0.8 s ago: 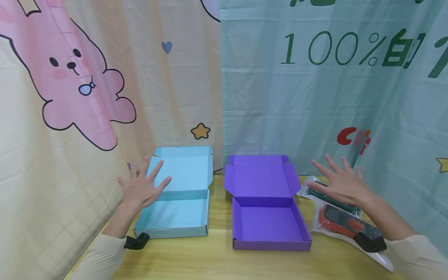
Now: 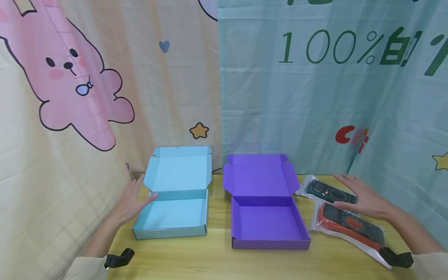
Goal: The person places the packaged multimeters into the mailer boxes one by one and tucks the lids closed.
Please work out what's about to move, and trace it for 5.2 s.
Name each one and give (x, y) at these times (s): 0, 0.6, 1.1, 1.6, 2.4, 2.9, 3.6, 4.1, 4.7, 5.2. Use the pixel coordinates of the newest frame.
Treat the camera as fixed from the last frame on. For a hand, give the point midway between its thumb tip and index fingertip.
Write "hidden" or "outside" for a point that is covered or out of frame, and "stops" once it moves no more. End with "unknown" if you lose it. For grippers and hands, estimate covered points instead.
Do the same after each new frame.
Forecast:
red multimeter in clear plastic bag: (349, 226) (349, 226) (349, 226) (347, 224) (347, 223) (346, 219) (342, 207) (334, 202) (326, 197) (317, 194)
left hand: (147, 184) (140, 207) (139, 216) stops
right hand: (335, 189) (349, 208) (346, 219) (346, 225) (347, 223) (347, 218) (343, 209) (331, 204) (322, 199) (313, 195)

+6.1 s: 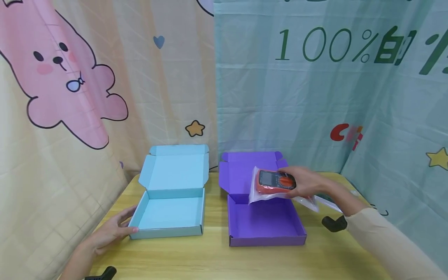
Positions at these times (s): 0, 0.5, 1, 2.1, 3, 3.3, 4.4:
red multimeter in clear plastic bag: (281, 184) (265, 185) (246, 184) (207, 190) (176, 201) (171, 202) (167, 212)
right hand: (279, 185) (262, 186) (244, 185) (205, 192) (174, 203) (169, 203) (164, 207)

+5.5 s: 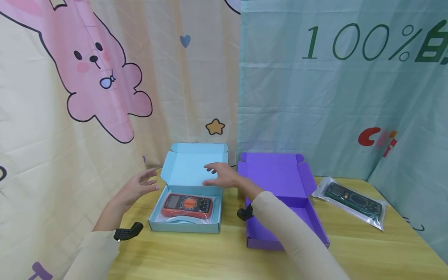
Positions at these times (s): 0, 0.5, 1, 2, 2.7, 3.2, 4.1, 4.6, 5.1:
left hand: (154, 179) (154, 165) (158, 169) (163, 172) (164, 175) (164, 177) (160, 183) stops
right hand: (201, 176) (216, 164) (225, 162) (219, 169) (217, 170) (218, 171) (215, 175) (215, 179) unknown

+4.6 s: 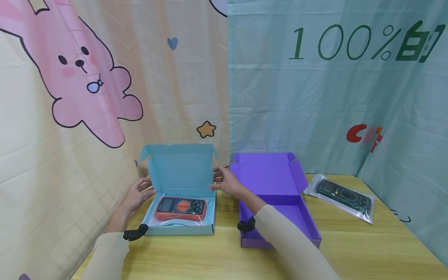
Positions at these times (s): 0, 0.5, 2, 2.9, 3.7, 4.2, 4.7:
light blue mailer box: (181, 194) (180, 196) (179, 204) (177, 205) (177, 208) stops
left hand: (152, 187) (151, 187) (150, 191) (132, 186) (132, 191) (130, 199) (129, 208)

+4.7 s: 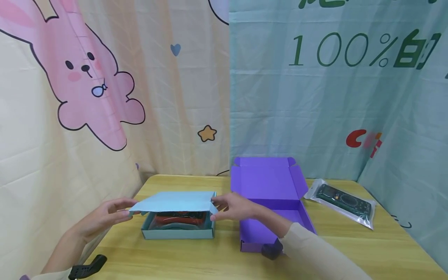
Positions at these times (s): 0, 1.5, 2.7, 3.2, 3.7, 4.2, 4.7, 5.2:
left hand: (130, 211) (133, 226) (139, 223) (145, 215) (146, 218) (146, 218) (146, 221) (146, 222)
right hand: (208, 210) (210, 223) (209, 220) (207, 216) (207, 219) (207, 219) (201, 218) (194, 224)

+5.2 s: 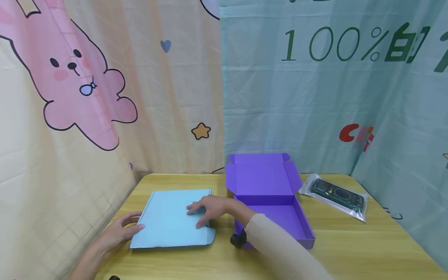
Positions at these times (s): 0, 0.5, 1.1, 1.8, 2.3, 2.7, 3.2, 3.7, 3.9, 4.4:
left hand: (140, 222) (136, 229) (130, 241) (131, 237) (132, 238) (130, 235) (133, 218) (143, 214) (148, 217) (152, 221)
right hand: (189, 223) (190, 223) (190, 223) (190, 223) (190, 223) (189, 221) (193, 215) (197, 216) (198, 219) (203, 234)

